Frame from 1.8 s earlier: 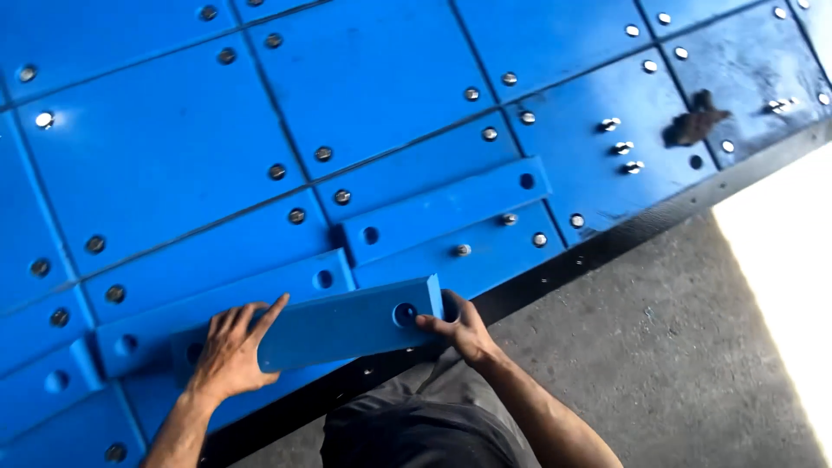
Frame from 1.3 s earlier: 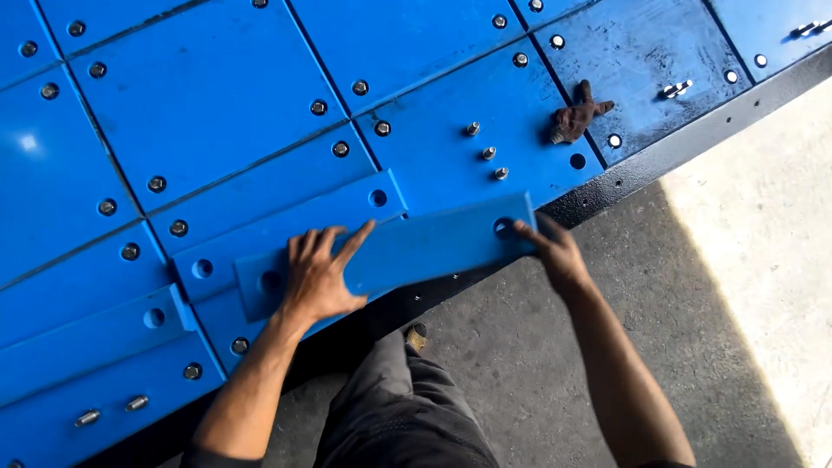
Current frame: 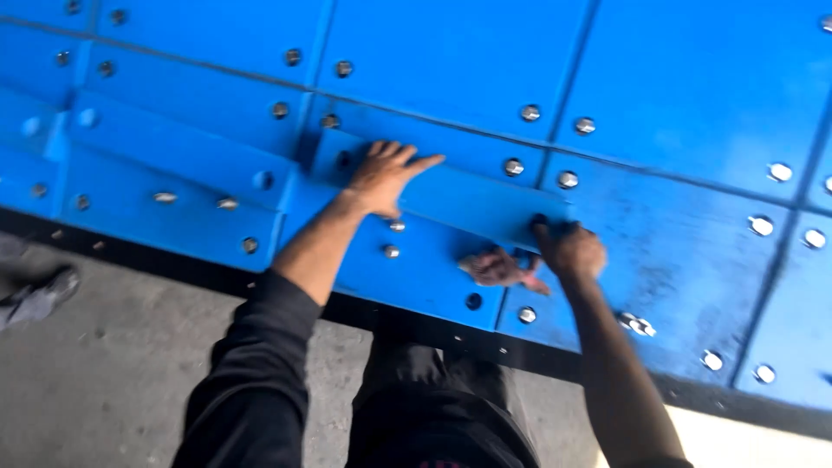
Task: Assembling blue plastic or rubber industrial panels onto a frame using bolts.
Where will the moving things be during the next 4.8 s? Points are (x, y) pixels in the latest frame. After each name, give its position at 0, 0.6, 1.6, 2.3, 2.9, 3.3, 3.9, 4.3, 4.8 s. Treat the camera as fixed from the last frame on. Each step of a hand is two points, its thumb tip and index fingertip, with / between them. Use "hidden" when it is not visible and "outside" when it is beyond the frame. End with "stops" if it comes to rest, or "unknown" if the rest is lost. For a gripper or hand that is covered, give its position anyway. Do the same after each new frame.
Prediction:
blue two-hole plastic strip: (445, 189) (513, 202) (589, 221) (597, 246) stops
blue two-hole plastic strip: (435, 198) (308, 182) stops
left hand: (394, 220)/(440, 156) (421, 232)/(464, 164) (495, 246)/(519, 187) (528, 323)/(521, 300) (444, 386)/(431, 373) (374, 379)/(370, 377) (272, 381)/(277, 375) (155, 371)/(161, 369) outside
right hand: (535, 225)/(563, 235) (568, 223)/(599, 228) (628, 234)/(654, 239) unknown

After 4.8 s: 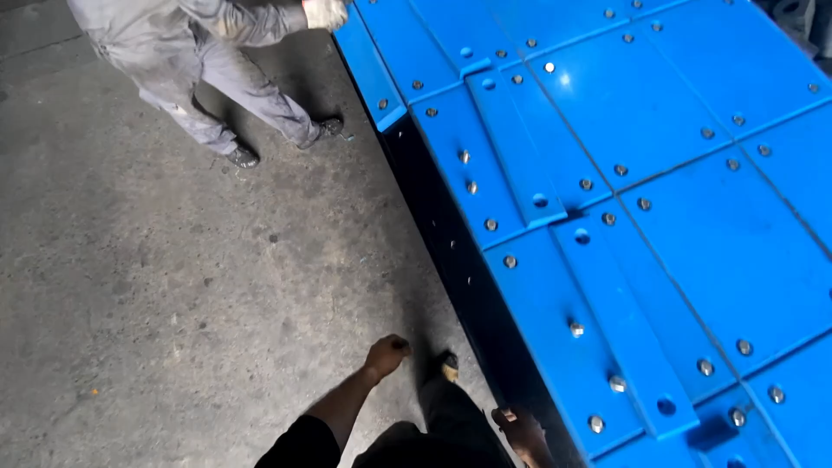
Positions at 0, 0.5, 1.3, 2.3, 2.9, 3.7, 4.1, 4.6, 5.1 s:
blue two-hole plastic strip: (446, 23) (446, 23) (458, 59) (610, 354) outside outside outside outside outside
left hand: (411, 348)/(407, 343) (465, 118)/(460, 118) (487, 106)/(453, 95) (554, 245)/(538, 229) outside outside outside outside outside
right hand: (495, 409)/(499, 412) (508, 233)/(511, 236) (491, 194)/(495, 200) outside outside outside outside outside outside

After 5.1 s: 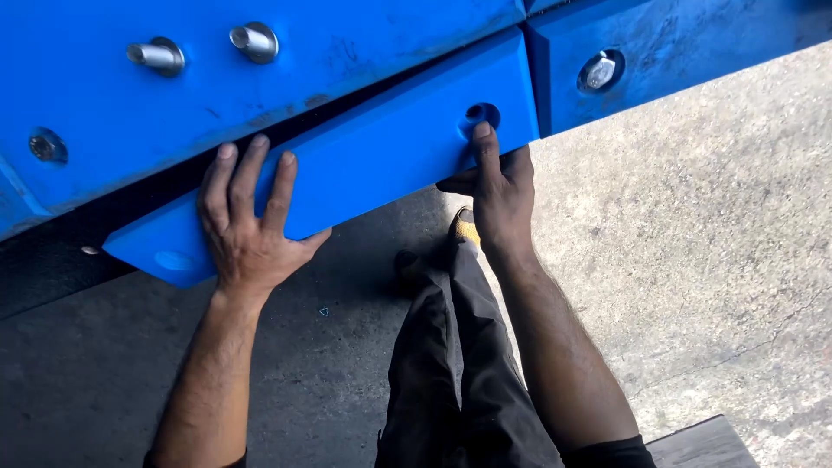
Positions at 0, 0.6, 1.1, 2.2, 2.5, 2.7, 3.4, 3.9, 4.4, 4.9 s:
blue two-hole plastic strip: (331, 166) (334, 154) (332, 155) (411, 184) (347, 289) (388, 294) (372, 147) (331, 131) (340, 133) (348, 134)
left hand: (335, 213)/(291, 160) (315, 196)/(284, 146) (322, 200)/(295, 141) (392, 261)/(328, 194) (410, 319)/(395, 313) (386, 285)/(392, 288) (352, 193)/(354, 185) (281, 209)/(211, 181) (280, 198)/(221, 135) (278, 203)/(216, 140)
right hand: (486, 130)/(485, 130) (485, 123)/(479, 129) (491, 131)/(485, 138) (468, 194)/(482, 177) (344, 319)/(372, 288) (387, 406)/(404, 391) (482, 161)/(477, 148) (470, 135)/(467, 143) (465, 138)/(463, 143) (465, 141)/(456, 148)

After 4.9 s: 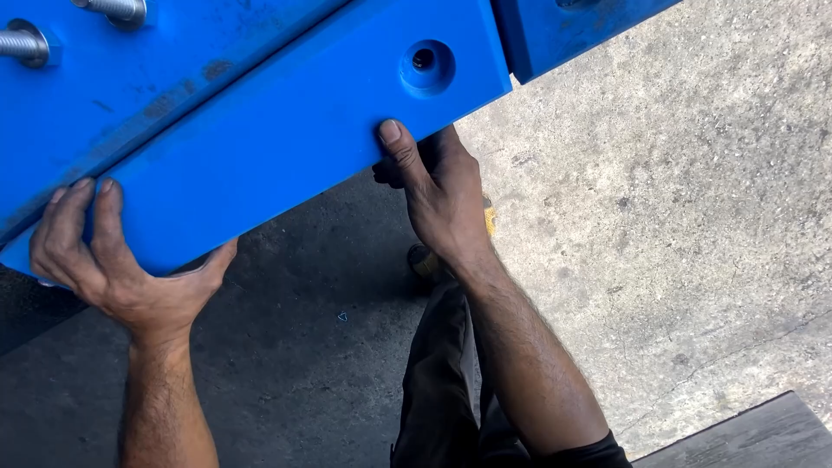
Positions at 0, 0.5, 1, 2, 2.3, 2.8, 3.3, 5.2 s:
blue two-hole plastic strip: (266, 146) (269, 144) (263, 143) (263, 149) (274, 145) (273, 146) (262, 148) (188, 207)
left hand: (224, 232)/(119, 187) (229, 226)/(123, 186) (223, 224)/(118, 188) (219, 239)/(122, 201) (217, 237)/(123, 195) (224, 229)/(124, 193) (224, 232)/(123, 198) (167, 282)/(21, 263)
right hand: (391, 129)/(397, 131) (398, 126)/(399, 127) (391, 126)/(395, 136) (383, 141)/(391, 151) (401, 129)/(396, 147) (390, 133)/(394, 155) (377, 138)/(382, 151) unknown

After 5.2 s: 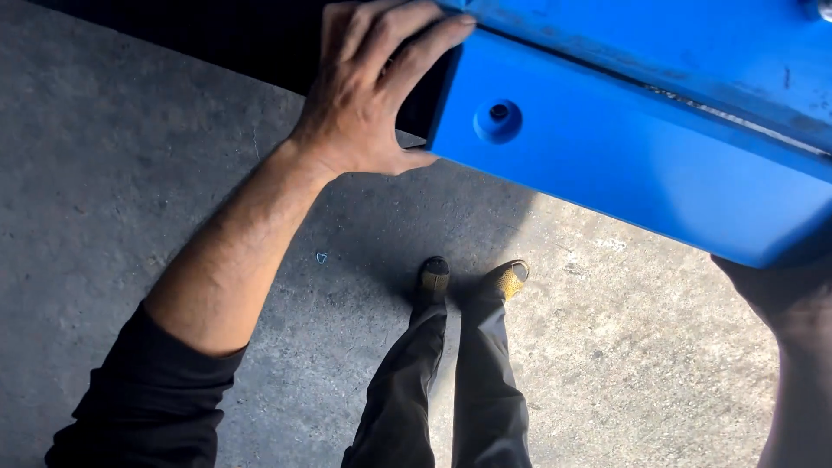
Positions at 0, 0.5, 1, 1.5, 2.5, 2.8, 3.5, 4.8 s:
blue two-hole plastic strip: (637, 159) (621, 137) (635, 147) (664, 177) (696, 184) (694, 182) (680, 175) (687, 171)
steel hex bolt with washer: (822, 8) (822, 8) (822, 8) (822, 8) (687, 106) (479, 158) (504, 125) (523, 122)
left hand: (437, 148)/(451, 37) (465, 155)/(471, 37) (596, 169)/(651, 144) (619, 184)/(725, 188) (700, 112)/(701, 71) (486, 167)/(491, 134) (511, 142)/(506, 131) (519, 148)/(536, 126)

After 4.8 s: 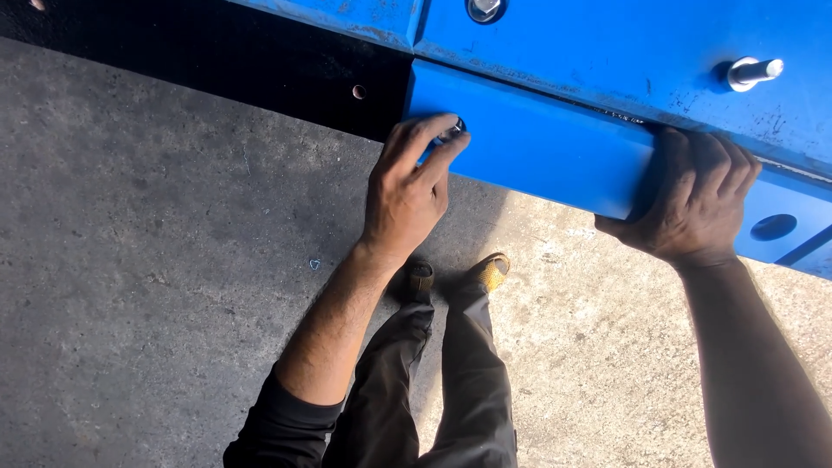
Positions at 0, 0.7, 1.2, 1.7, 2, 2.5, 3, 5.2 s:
blue two-hole plastic strip: (605, 162) (602, 157) (601, 157) (600, 157) (598, 159) (588, 162) (600, 172) (610, 188)
steel hex bolt with washer: (454, 129) (451, 123) (451, 122) (451, 122) (448, 125) (431, 120) (439, 130) (516, 167)
left hand: (454, 152)/(463, 130) (456, 144)/(455, 116) (449, 145)/(462, 121) (457, 150)/(450, 119) (454, 147)/(453, 123) (441, 148)/(425, 105) (427, 141)/(434, 126) (603, 228)/(705, 214)
right hand: (594, 199)/(670, 127) (601, 203)/(675, 128) (598, 198)/(671, 126) (596, 202)/(664, 133) (599, 199)/(669, 128) (602, 198)/(668, 125) (592, 217)/(677, 148) unknown

